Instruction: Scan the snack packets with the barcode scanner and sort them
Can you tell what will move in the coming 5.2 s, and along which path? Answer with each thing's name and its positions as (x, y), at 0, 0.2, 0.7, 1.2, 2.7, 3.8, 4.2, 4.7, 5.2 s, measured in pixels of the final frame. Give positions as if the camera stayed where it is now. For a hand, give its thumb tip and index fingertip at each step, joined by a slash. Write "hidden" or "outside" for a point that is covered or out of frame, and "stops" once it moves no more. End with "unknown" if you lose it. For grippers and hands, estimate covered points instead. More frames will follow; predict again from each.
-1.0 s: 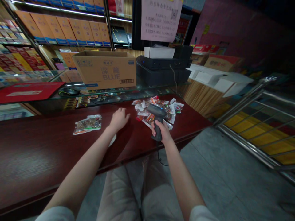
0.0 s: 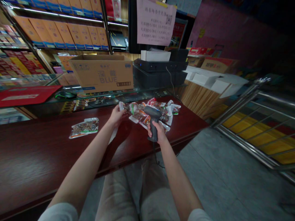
dark gray barcode scanner: (154, 119) (150, 120) (134, 119) (134, 120) (158, 113) (135, 115) (155, 110) (159, 111) (159, 113)
green-trimmed snack packet: (127, 108) (120, 110) (111, 112) (111, 114) (91, 127) stops
orange-trimmed snack packet: hidden hidden hidden hidden hidden (112, 112) (102, 120) (96, 122) (96, 122)
orange-trimmed snack packet: hidden hidden hidden hidden hidden hidden (135, 108) (135, 108) (130, 105)
left hand: (128, 109)/(125, 106) (118, 111)/(115, 108) (110, 116)/(106, 114) (108, 117)/(107, 112) unknown
right hand: (152, 121)/(150, 121) (148, 122)/(144, 120) (131, 121)/(128, 120) (131, 122)/(130, 123) (155, 114)/(155, 116) (130, 118)/(131, 118) (151, 112)/(152, 113) (156, 113)/(156, 114) (156, 114)/(156, 115)

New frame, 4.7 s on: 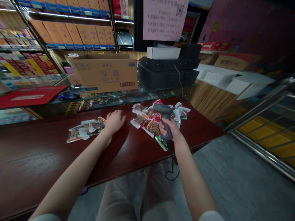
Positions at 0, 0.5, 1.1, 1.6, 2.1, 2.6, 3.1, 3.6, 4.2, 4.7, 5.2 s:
dark gray barcode scanner: (165, 117) (165, 118) (139, 119) (136, 121) (141, 119) (163, 116) (162, 117) (150, 116) (134, 118) (147, 115) (167, 115)
orange-trimmed snack packet: (139, 110) (133, 107) (115, 114) (115, 115) (108, 118) (104, 120) (100, 122) (100, 122) (100, 122) hidden hidden
orange-trimmed snack packet: (139, 121) (139, 121) (139, 121) (139, 121) (139, 121) (139, 121) (140, 119) (123, 111) (117, 115) (102, 117) (95, 124)
left hand: (124, 117)/(123, 113) (138, 111)/(134, 110) (118, 119)/(118, 116) (114, 119)/(116, 119) (107, 121)/(105, 117) (106, 121)/(108, 117) (140, 122)/(136, 117) (126, 115)/(121, 110) (118, 119)/(115, 114) (104, 121)/(99, 112) (118, 119)/(120, 115)
right hand: (162, 119)/(161, 120) (161, 120)/(161, 120) (134, 122)/(133, 120) (131, 126)/(132, 124) (137, 123)/(140, 123) (159, 118)/(162, 120) (158, 119)/(161, 121) (146, 118)/(148, 119) (128, 122)/(131, 121) (143, 118)/(146, 119) (163, 117)/(165, 117)

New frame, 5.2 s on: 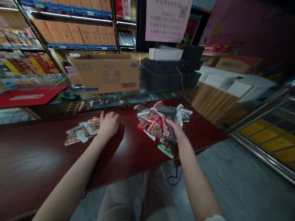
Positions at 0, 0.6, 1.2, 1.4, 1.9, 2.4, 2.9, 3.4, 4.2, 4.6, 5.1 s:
dark gray barcode scanner: (169, 118) (171, 118) (146, 117) (135, 120) (134, 124) (146, 116) (156, 111) (156, 112) (143, 121) (145, 120) (154, 114)
orange-trimmed snack packet: hidden (138, 110) (113, 116) (107, 117) (107, 120) (100, 125) (115, 129) stops
green-trimmed snack packet: (139, 108) (139, 108) (139, 108) (139, 108) (139, 108) (139, 108) (139, 107) (134, 110) (120, 118) (120, 121) (105, 121)
left hand: (118, 121)/(121, 117) (140, 116)/(136, 112) (113, 114)/(111, 110) (108, 115)/(107, 111) (110, 115)/(109, 111) (102, 120)/(98, 113) (139, 108)/(134, 106) (136, 110)/(131, 105) (121, 119)/(116, 118) (119, 120)/(115, 114) (119, 126)/(120, 124)
right hand: (165, 119)/(166, 120) (167, 119)/(169, 122) (143, 120)/(142, 119) (131, 124)/(131, 123) (129, 129)/(131, 129) (142, 118)/(142, 118) (152, 111)/(152, 113) (153, 111)/(152, 114) (140, 125)/(140, 124) (141, 124)/(140, 123) (151, 116)/(149, 115)

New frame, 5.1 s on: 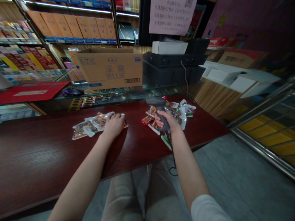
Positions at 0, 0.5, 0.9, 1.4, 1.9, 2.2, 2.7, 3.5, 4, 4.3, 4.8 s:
dark gray barcode scanner: (159, 109) (169, 107) (167, 108) (158, 112) (156, 113) (151, 116) (147, 118) (156, 111) stops
red snack packet: (147, 120) (147, 119) (139, 119) (123, 112) (120, 109) (120, 109) (120, 109) (117, 131) stops
orange-trimmed snack packet: hidden hidden (145, 118) (145, 118) (145, 118) (145, 118) (145, 118) (145, 118) (145, 118) (145, 119) (128, 111)
left hand: (124, 121)/(125, 119) (150, 121)/(144, 119) (141, 123)/(137, 118) (122, 116)/(119, 112) (116, 112)/(119, 108) (120, 113)/(118, 104) (119, 112)/(120, 105) (109, 115)/(109, 108) (128, 121)/(127, 118) (145, 120)/(138, 117) (126, 114)/(123, 110)
right hand: (157, 111)/(154, 110) (167, 107)/(166, 110) (164, 109)/(160, 108) (157, 114)/(157, 115) (153, 117)/(151, 117) (149, 121)/(147, 121) (144, 124)/(145, 122) (154, 114)/(151, 113) (156, 113)/(154, 112) (156, 112)/(154, 111) (155, 114)/(151, 113)

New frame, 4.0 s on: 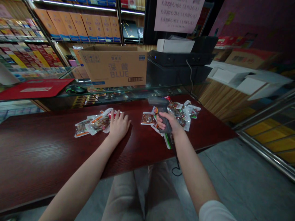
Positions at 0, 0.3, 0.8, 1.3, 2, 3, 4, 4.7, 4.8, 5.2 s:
dark gray barcode scanner: (162, 109) (163, 110) (161, 110) (151, 117) (164, 110) (193, 124) (174, 124) (182, 125) stops
orange-trimmed snack packet: (147, 118) (148, 119) (131, 110) (121, 113) (127, 119) (127, 119) (127, 119) (127, 119) hidden hidden
orange-trimmed snack packet: hidden hidden hidden hidden (159, 128) (164, 124) (150, 112) (115, 110) (116, 112) (121, 118)
left hand: (130, 121)/(129, 117) (147, 120)/(140, 117) (128, 113)/(126, 109) (121, 114)/(123, 111) (116, 115)/(118, 106) (161, 123)/(158, 122) (148, 111)/(147, 109) (128, 109)/(124, 103) (137, 114)/(136, 108) (146, 118)/(144, 114)
right hand: (159, 113)/(157, 112) (160, 113)/(157, 111) (158, 114)/(155, 113) (150, 124)/(146, 121) (162, 114)/(162, 115) (188, 128)/(186, 127) (169, 129)/(168, 127) (177, 127)/(175, 125) (177, 126)/(175, 124) (175, 127)/(176, 128)

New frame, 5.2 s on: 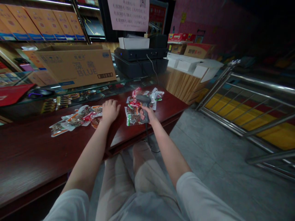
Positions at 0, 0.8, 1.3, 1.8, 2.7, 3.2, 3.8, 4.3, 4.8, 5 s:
orange-trimmed snack packet: (131, 111) (115, 102) (113, 99) (114, 100) (101, 110) (101, 110) hidden hidden hidden hidden
green-trimmed snack packet: (133, 120) (133, 120) (133, 120) (133, 120) (133, 120) (128, 112) (114, 100) (105, 106) (110, 109) (110, 109)
left hand: (120, 106)/(118, 104) (115, 103)/(111, 102) (115, 103)/(110, 102) (115, 103)/(111, 102) (125, 111)/(123, 110) (124, 112)/(122, 113) (113, 103)/(110, 105) (102, 105)/(98, 100) (108, 109)/(109, 108) (118, 105)/(119, 103)
right hand: (141, 106)/(143, 109) (140, 107)/(142, 109) (139, 110)/(138, 110) (139, 110)/(139, 110) (141, 108)/(142, 109) (142, 106)/(143, 107) (139, 111)/(137, 110) (140, 110)/(138, 110) (146, 105)/(146, 106) (146, 105)/(145, 105)

